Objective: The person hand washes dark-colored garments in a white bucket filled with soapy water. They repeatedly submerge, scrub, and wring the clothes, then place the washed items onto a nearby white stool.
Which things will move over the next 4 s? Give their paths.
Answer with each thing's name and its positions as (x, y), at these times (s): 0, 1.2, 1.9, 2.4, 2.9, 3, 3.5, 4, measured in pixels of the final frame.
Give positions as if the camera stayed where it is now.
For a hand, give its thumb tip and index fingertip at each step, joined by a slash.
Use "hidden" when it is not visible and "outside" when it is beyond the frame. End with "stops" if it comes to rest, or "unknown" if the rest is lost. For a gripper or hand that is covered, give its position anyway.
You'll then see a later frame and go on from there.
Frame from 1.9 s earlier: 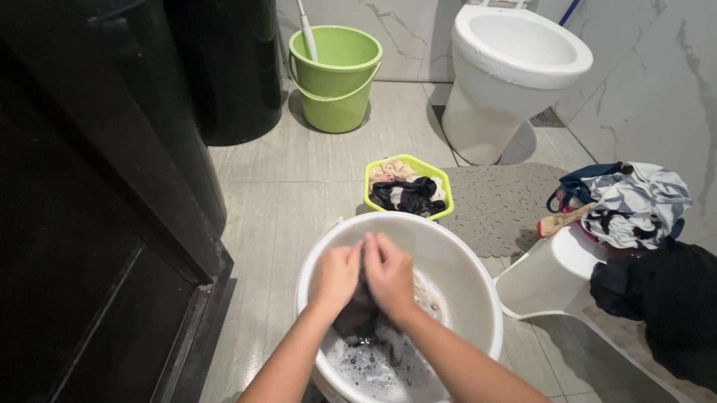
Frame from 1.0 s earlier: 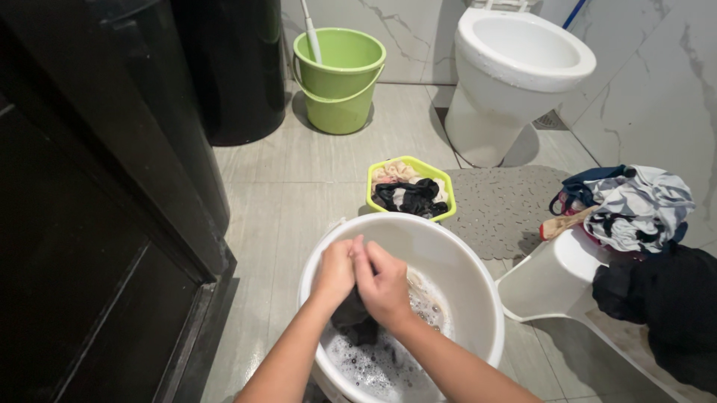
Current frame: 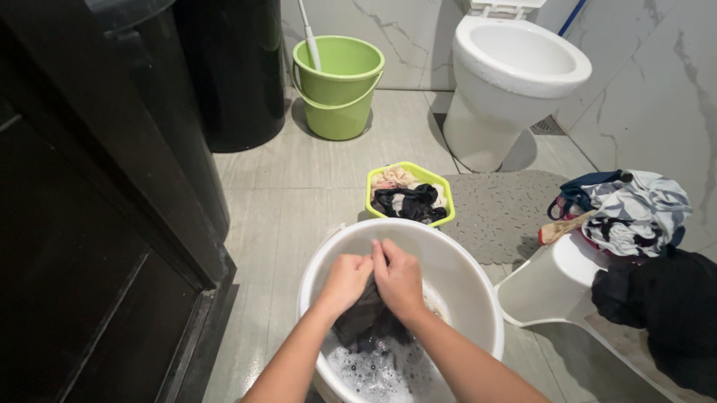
dark gray wet garment: (364, 317) (372, 313) (361, 312) (362, 311) (354, 326) (355, 328) (365, 308) (370, 304)
left hand: (371, 258)/(365, 273) (369, 265)/(376, 268) (358, 270)/(365, 270) (357, 264)/(361, 264) (354, 255)/(363, 255) (357, 260)/(361, 259) (363, 267)/(365, 265) (366, 265)/(371, 260)
right hand: (374, 241)/(379, 257) (374, 240)/(380, 257) (364, 244)/(375, 261) (366, 241)/(373, 259) (347, 261)/(357, 274) (354, 256)/(356, 266) (370, 237)/(379, 256) (380, 230)/(391, 251)

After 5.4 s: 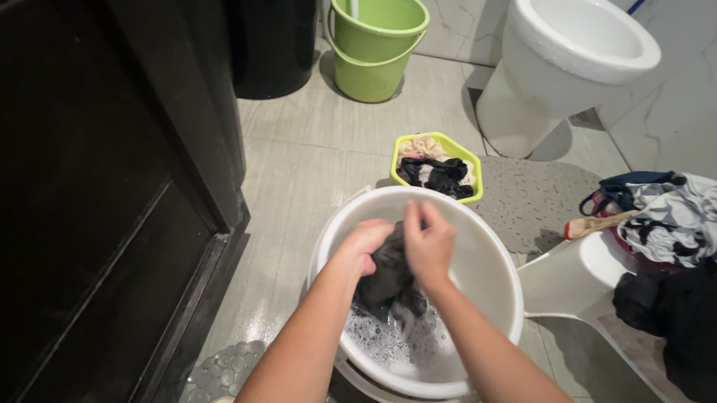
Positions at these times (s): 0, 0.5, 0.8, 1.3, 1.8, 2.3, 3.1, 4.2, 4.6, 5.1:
dark gray wet garment: (387, 272) (382, 280) (387, 274) (377, 288) (375, 292) (383, 278) (377, 293) (381, 277) (387, 274) (379, 283)
left hand: (391, 229)/(396, 231) (389, 226)/(394, 221) (396, 230)/(403, 228) (392, 225)/(396, 225) (394, 215)/(402, 215) (399, 221)/(402, 225) (393, 216)/(399, 212) (388, 226)/(388, 226) stops
right hand: (408, 203)/(415, 224) (394, 215)/(404, 234) (414, 206)/(418, 227) (392, 219)/(402, 237) (388, 223)/(401, 240) (401, 213)/(412, 234) (388, 223)/(401, 241) (398, 215)/(409, 234) (404, 211)/(413, 231) (393, 220)/(404, 239)

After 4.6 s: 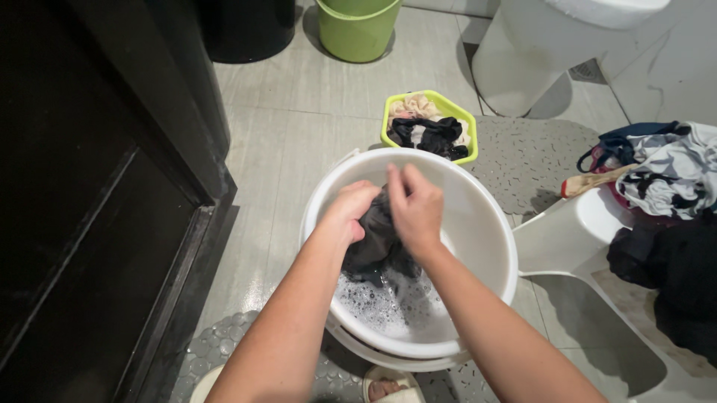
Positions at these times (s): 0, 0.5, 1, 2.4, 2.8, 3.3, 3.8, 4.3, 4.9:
dark gray wet garment: (376, 238) (368, 249) (366, 257) (371, 246) (379, 242) (386, 233) (392, 230) (386, 263) (390, 257)
left hand: (380, 190)/(382, 191) (376, 187)/(380, 188) (376, 182)/(381, 179) (380, 184)/(385, 185) (388, 184)/(395, 186) (386, 181)/(391, 180) (392, 172)/(395, 184) (367, 265)/(370, 256) (362, 261)/(361, 248)
right hand: (388, 171)/(399, 192) (377, 181)/(390, 200) (370, 185)/(386, 204) (384, 170)/(381, 179) (395, 164)/(393, 177) (395, 165)/(403, 182) (401, 172)/(416, 188) (405, 266)/(406, 255) (389, 227)/(386, 217)

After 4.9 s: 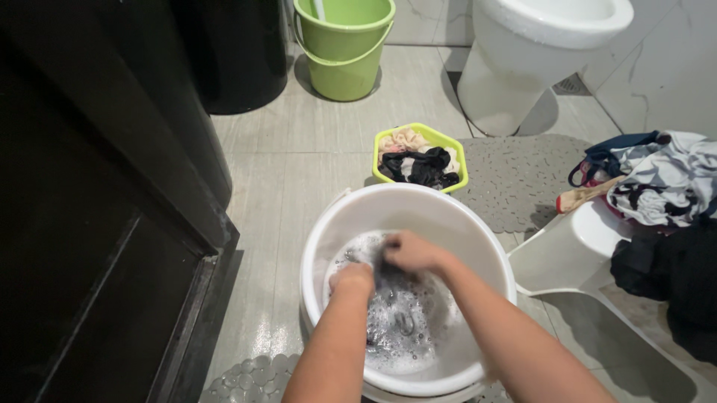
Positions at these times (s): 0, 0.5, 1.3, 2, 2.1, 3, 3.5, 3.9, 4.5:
dark gray wet garment: (390, 285) (388, 281) (395, 293) (402, 289) (400, 267) (381, 287) (380, 318) (398, 303) (388, 305)
left hand: (362, 292)/(360, 278) (362, 268)/(357, 257) (382, 270)/(377, 258) (361, 268)/(361, 261) (374, 261)/(374, 258) (360, 243)/(372, 243) (366, 233)/(377, 235) (386, 225)/(395, 227) (407, 230)/(416, 233)
right hand: (385, 256)/(382, 245) (417, 247)/(408, 244) (396, 270)/(408, 266) (394, 277)/(397, 270) (392, 251)/(403, 250) (374, 244)/(382, 254) (378, 248)/(385, 255) (394, 232)/(400, 249) (373, 254)/(383, 256)

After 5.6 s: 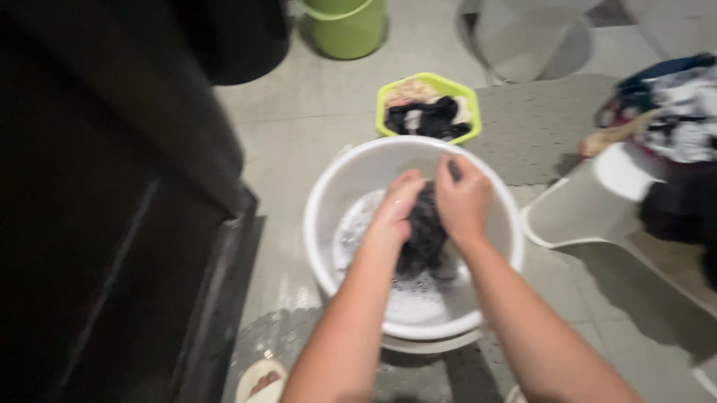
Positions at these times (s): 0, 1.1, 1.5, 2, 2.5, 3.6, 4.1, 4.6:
dark gray wet garment: (423, 233) (406, 246) (417, 245) (414, 247) (416, 242) (438, 210) (429, 203) (447, 215)
left hand: (422, 183)/(422, 180) (390, 172)/(413, 170) (407, 171)/(406, 171) (395, 168)/(402, 171) (413, 170)/(416, 170) (433, 149)/(442, 171) (419, 147)/(425, 134) (451, 199)/(447, 198)
right hand: (441, 157)/(447, 167) (378, 189)/(392, 194) (406, 177)/(418, 183) (392, 183)/(406, 192) (405, 166)/(416, 178) (455, 136)/(450, 149) (432, 154)/(438, 165) (492, 132)/(482, 143)

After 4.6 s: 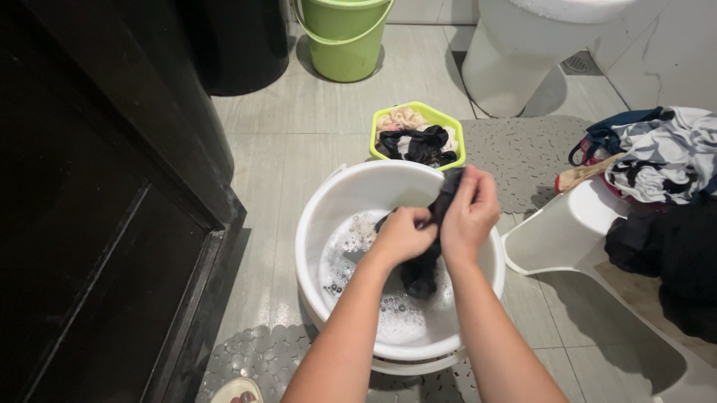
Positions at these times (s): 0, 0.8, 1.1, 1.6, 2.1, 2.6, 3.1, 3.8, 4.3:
dark gray wet garment: (428, 244) (411, 258) (412, 254) (408, 253) (400, 269) (391, 256) (412, 238) (411, 227) (391, 223)
left hand: (432, 229)/(428, 228) (410, 202)/(418, 206) (413, 209)/(415, 203) (406, 203)/(402, 193) (388, 187)/(388, 186) (395, 180)/(397, 171) (420, 185)/(421, 175) (413, 257)/(412, 240) (374, 179)/(383, 179)
right hand: (472, 170)/(463, 180) (410, 186)/(409, 198) (425, 182)/(423, 193) (412, 183)/(408, 191) (381, 201)/(386, 216) (395, 184)/(393, 190) (435, 154)/(433, 183) (429, 171)/(421, 185) (420, 181)/(409, 209)

